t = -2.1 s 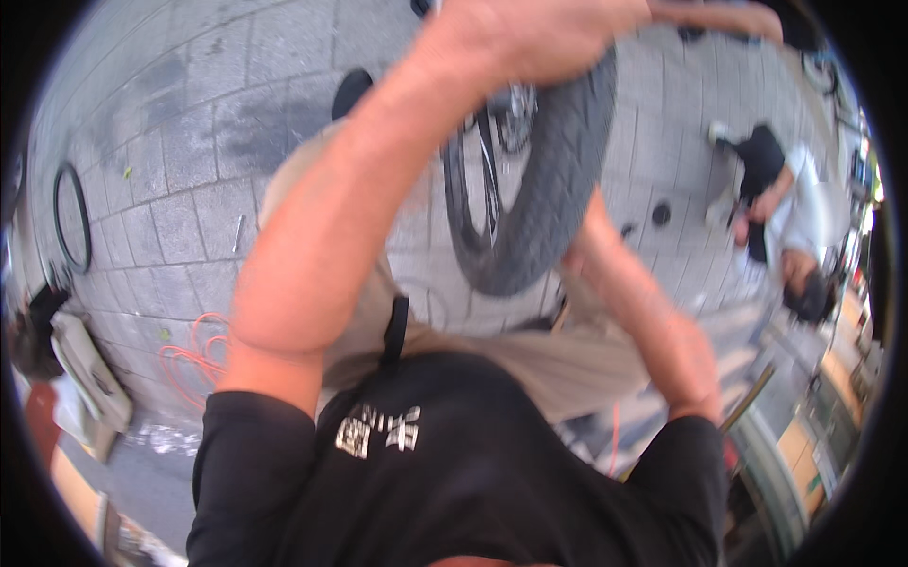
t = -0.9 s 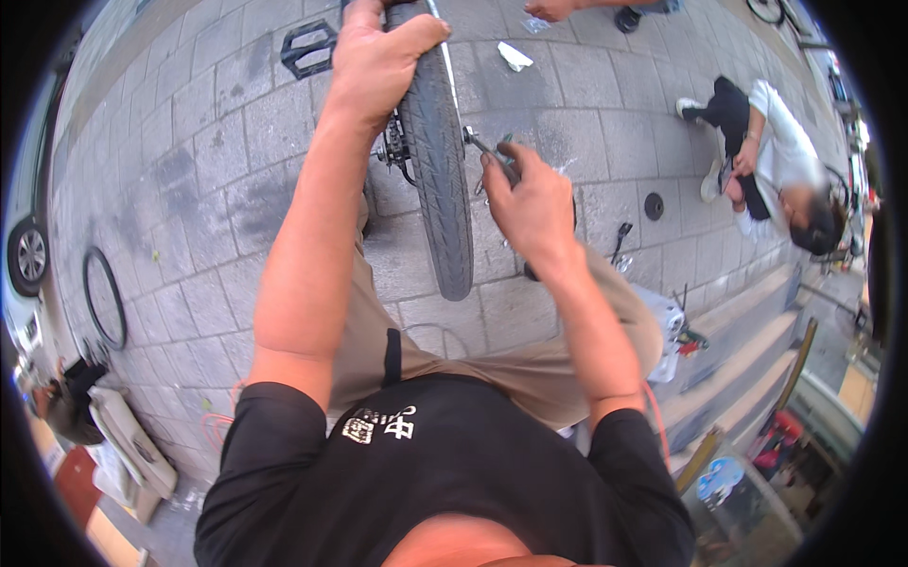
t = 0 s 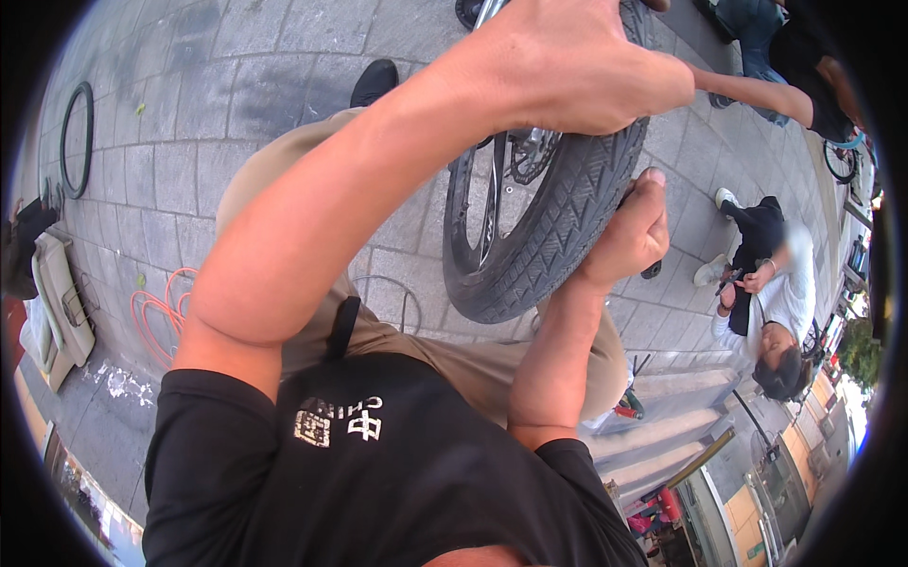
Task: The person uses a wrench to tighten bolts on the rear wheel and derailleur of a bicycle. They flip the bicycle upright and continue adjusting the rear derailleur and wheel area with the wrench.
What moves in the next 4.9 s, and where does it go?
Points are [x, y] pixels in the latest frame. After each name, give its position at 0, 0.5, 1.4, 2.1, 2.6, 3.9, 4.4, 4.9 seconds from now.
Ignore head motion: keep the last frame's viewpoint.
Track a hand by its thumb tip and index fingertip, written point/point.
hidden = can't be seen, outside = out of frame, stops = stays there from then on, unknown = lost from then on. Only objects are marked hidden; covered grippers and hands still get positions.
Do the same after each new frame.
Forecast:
silver bicycle: [532, 135] [532, 113] [510, 28] [490, 43] [484, 84] outside outside outside
silver open-end wrench: hidden hidden [463, 131] [472, 137] [475, 137] [700, 226] [706, 217] [700, 248]
left hand: [669, 85]/[647, 1] [625, 96]/[642, 41] outside outside outside unknown
right hand: [659, 173]/[621, 210] [673, 155]/[636, 177] [463, 173]/[479, 180] [462, 181]/[481, 188] [460, 160]/[458, 184] [677, 250]/[660, 241] [680, 244]/[665, 236] [674, 270]/[661, 264]

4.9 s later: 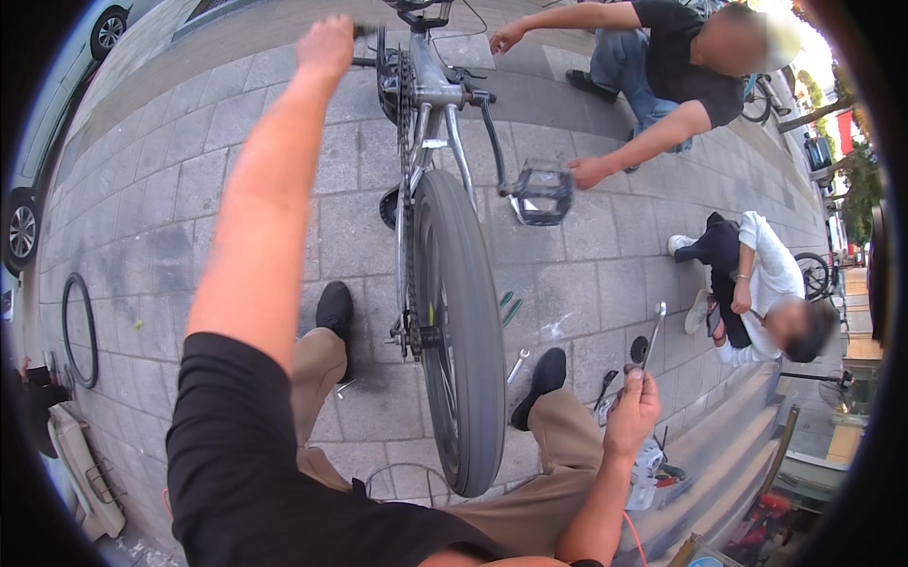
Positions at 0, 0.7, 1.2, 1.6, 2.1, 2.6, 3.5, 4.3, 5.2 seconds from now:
silver bicycle: [433, 156] [443, 152] [427, 187] [460, 190] [452, 208] [460, 295] [467, 292] [475, 160] [467, 156]
silver open-end wrench: [653, 342] [658, 353] [591, 348] [533, 391] [501, 406] [518, 442] [483, 347] [480, 356] [480, 358]
left hand: [350, 36]/[348, 35] [350, 198]/[350, 191] [346, 202]/[344, 183] [345, 194]/[329, 159] [331, 212]/[317, 180] [522, 274]/[531, 257] [542, 232]/[536, 250] [502, 260]/[519, 235] [494, 279]/[507, 275]
right hand: [637, 373]/[624, 374] [642, 378]/[627, 381] [592, 374]/[585, 372] [553, 415]/[561, 401] [527, 431]/[535, 417] [516, 455]/[514, 450] [490, 368]/[473, 375] stops

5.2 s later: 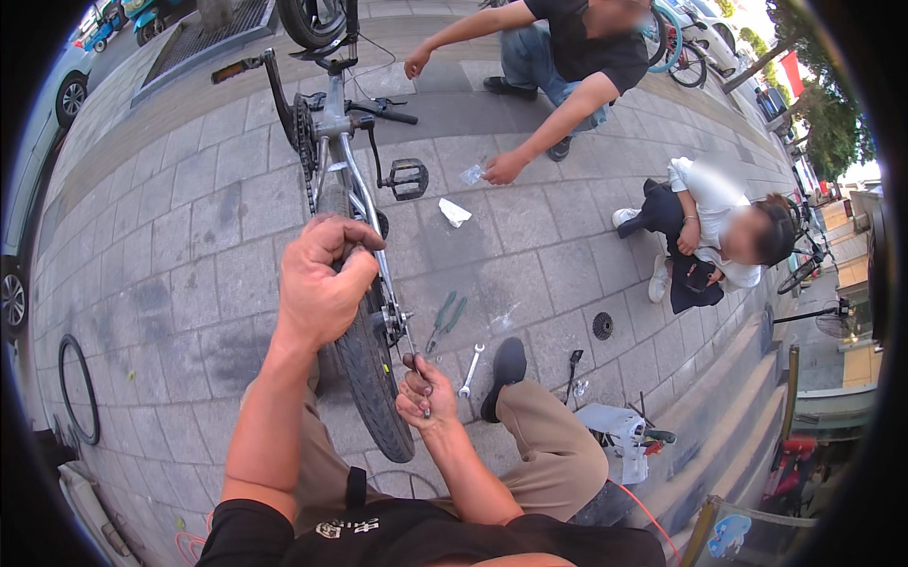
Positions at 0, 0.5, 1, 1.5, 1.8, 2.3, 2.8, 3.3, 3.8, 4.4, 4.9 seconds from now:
silver bicycle: [340, 170] [338, 171] [333, 249] [341, 270] [335, 264] [310, 233] [319, 208] [338, 190] [338, 190] [350, 228] [355, 270]
silver open-end wrench: [413, 347] [414, 342] [508, 343] [369, 341] [387, 327] [372, 329] [365, 335] [385, 404] [395, 461] stops
left hand: [363, 259]/[373, 254] [367, 241]/[380, 233] [263, 210]/[273, 191] [177, 238]/[189, 223] [176, 239]/[188, 223] [245, 292]/[247, 263] [276, 286]/[282, 260] [258, 283]/[261, 274] [288, 329]/[294, 326] [308, 319]/[319, 314] [290, 336]/[302, 335]
right hand: [422, 357]/[410, 359] [425, 352]/[412, 355] [469, 392]/[454, 386] [342, 393]/[358, 390] [361, 375]/[372, 376] [351, 359]/[359, 365] [348, 369]/[354, 373] [378, 444]/[389, 439] [431, 437]/[428, 432] [373, 439]/[404, 402] [403, 438]/[415, 426]

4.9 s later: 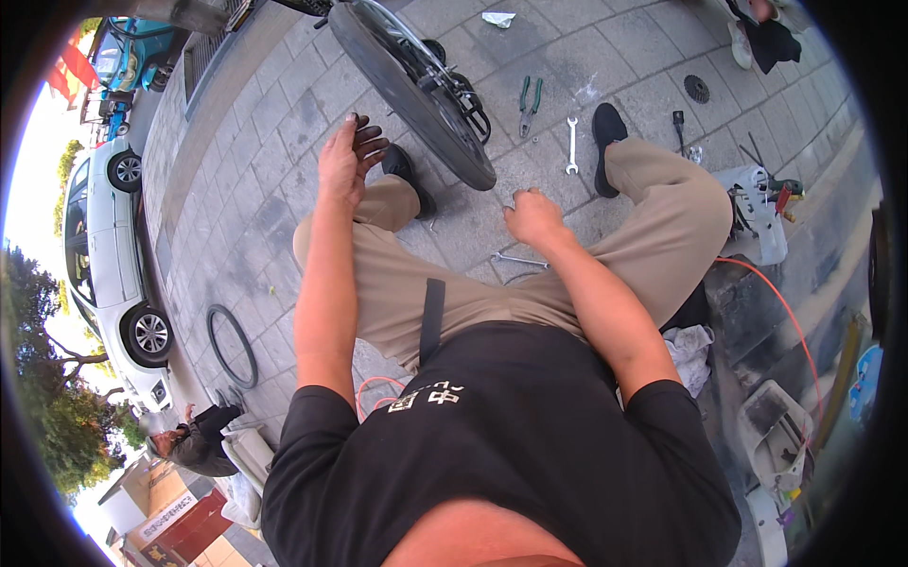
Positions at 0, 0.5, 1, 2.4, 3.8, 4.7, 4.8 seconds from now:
silver bicycle: [383, 43] [383, 43] [383, 43] [383, 43] [364, 23] [368, 14] [356, 20]
left hand: [351, 117]/[367, 120] [319, 91]/[331, 92] [317, 80]/[327, 82] [320, 69]/[325, 73] [329, 56]/[323, 61] outside outside
right hand: [506, 210]/[519, 199] [520, 193]/[529, 190] [510, 171]/[518, 165] [501, 158]/[513, 160] [476, 99]/[476, 111] [482, 112]/[480, 114] [480, 117]/[478, 117]

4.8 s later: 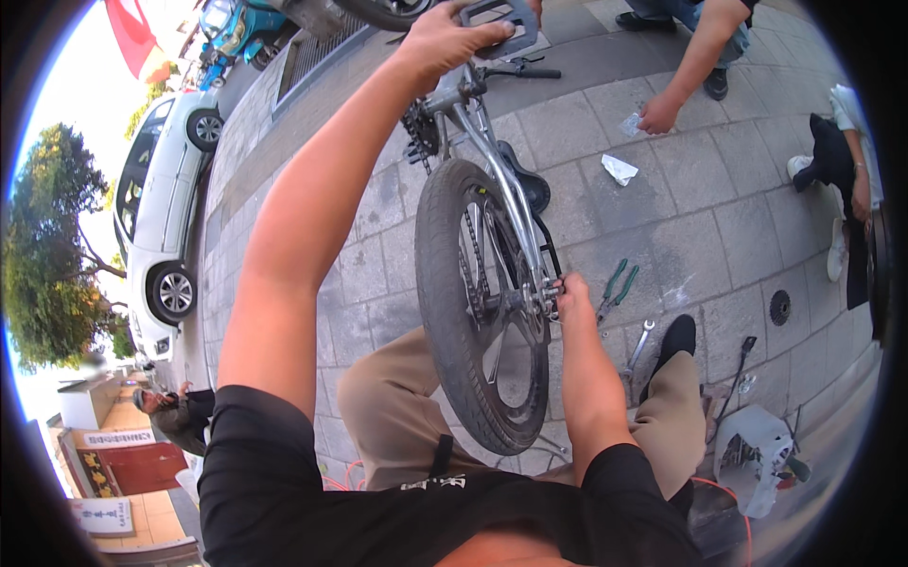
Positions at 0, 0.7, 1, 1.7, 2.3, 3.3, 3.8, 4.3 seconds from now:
silver bicycle: [468, 142] [426, 183] [431, 216] [451, 253] [468, 257] [463, 248] [467, 259] [442, 253]
left hand: [516, 34]/[492, 18] [296, 123]/[308, 117] [291, 224]/[317, 222] [328, 255]/[352, 251] [369, 256]/[352, 257] [352, 246]/[335, 247] [357, 264]/[351, 254] [352, 291]/[338, 290]
right hand: [565, 275]/[562, 276] [606, 251]/[603, 252] [632, 223]/[629, 231] [638, 216]/[630, 227] [630, 212]/[625, 220] [783, 272]/[778, 279] [643, 204]/[647, 215] [607, 165]/[612, 179]

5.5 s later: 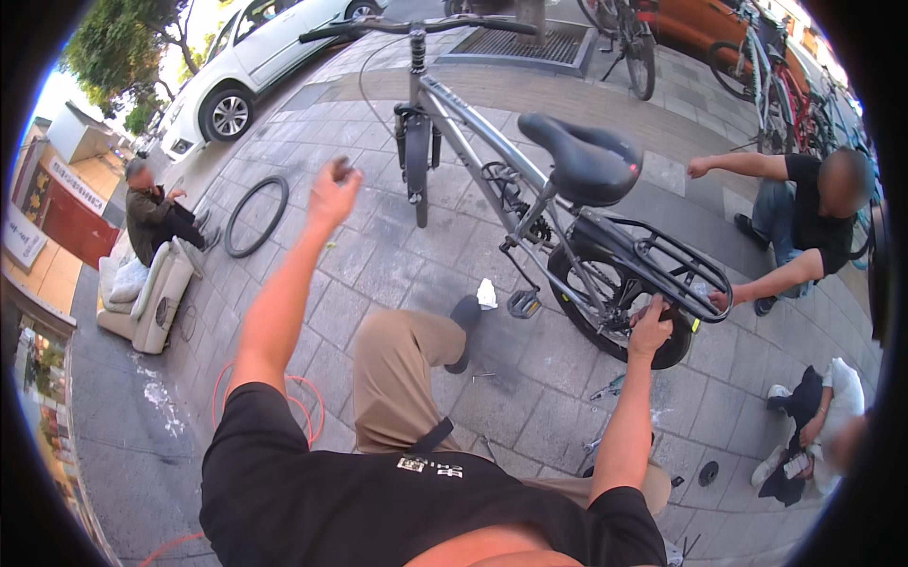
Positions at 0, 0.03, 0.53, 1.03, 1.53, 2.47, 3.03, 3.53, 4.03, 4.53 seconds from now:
silver bicycle: [522, 220] [528, 220] [520, 251] [507, 258] [504, 253] [463, 235] [481, 233] [433, 201] [448, 216] [515, 240]
black kickstand: [669, 490] [669, 490] [669, 490] [669, 490] [669, 490] [669, 490] [669, 490] [645, 486] [673, 480] [624, 379]
left hand: [352, 169]/[338, 156] [344, 156]/[330, 142] [292, 83]/[283, 76] [308, 65]/[308, 48] [274, 104]/[274, 84] [240, 168]/[247, 154] [249, 130]/[250, 120] [240, 107]/[233, 108] [239, 116]/[233, 117] [295, 132]/[296, 115]
right hand: [660, 291]/[648, 303] [660, 296]/[648, 308] [658, 343]/[644, 351] [665, 338]/[652, 348] [669, 331]/[665, 330] [626, 414]/[633, 412] [726, 488]/[711, 495] [639, 503]/[640, 506] [670, 474]/[675, 479] [632, 409]/[638, 399]

